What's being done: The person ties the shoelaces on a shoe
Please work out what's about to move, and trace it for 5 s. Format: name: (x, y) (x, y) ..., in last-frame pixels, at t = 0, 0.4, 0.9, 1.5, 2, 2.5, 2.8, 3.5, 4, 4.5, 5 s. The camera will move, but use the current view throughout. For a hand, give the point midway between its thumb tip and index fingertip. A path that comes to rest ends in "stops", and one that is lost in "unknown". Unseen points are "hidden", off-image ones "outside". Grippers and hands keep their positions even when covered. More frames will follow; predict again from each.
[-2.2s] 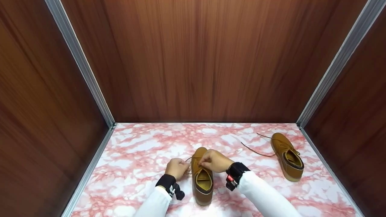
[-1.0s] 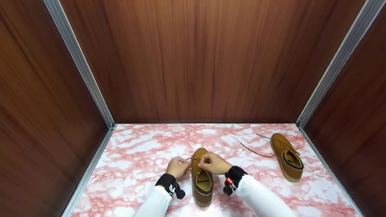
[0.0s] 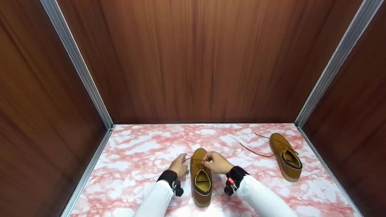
brown shoelace: (197, 161) (198, 161) (197, 161) (197, 160) (197, 161) (198, 162) (200, 163) (203, 165) stops
left hand: (190, 158) (192, 159) (190, 160) (187, 157) (187, 158) (192, 162) (196, 165) (202, 167) (203, 171) (200, 160) (202, 163)

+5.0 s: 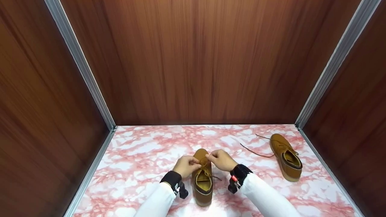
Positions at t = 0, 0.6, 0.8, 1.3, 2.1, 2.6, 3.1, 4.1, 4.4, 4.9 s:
right hand: (212, 157) (218, 162) (219, 165) (219, 167) (218, 167) (210, 174) (213, 170) (212, 165) (211, 164) (212, 168)

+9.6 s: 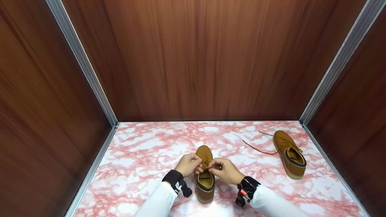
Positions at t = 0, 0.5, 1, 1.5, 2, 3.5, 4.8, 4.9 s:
left hand: (205, 160) (202, 158) (196, 157) (195, 157) (191, 159) (194, 158) (195, 162) (194, 162)
right hand: (212, 168) (216, 162) (222, 157) (228, 158) (230, 158) (217, 164) (227, 157) (228, 155)

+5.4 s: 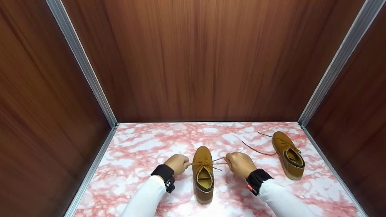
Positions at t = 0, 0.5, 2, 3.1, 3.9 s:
tan leather shoe: (203, 175) (203, 175) (203, 175) (203, 174) (195, 159)
brown shoelace: (204, 165) (204, 165) (204, 165) (204, 165) (196, 152)
left hand: (191, 164) (185, 166) (189, 166) (202, 171) (194, 159)
right hand: (231, 159) (233, 160) (230, 157) (212, 176) (203, 161)

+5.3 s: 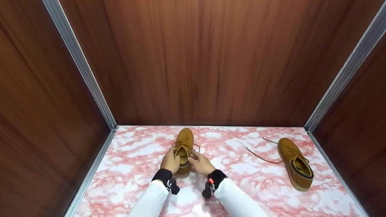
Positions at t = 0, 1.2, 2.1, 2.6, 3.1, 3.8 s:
left hand: (180, 149) (176, 147) (188, 153) (202, 155) (220, 159) (233, 164)
right hand: (192, 152) (199, 152) (245, 148) (283, 147) (306, 154) (302, 164)

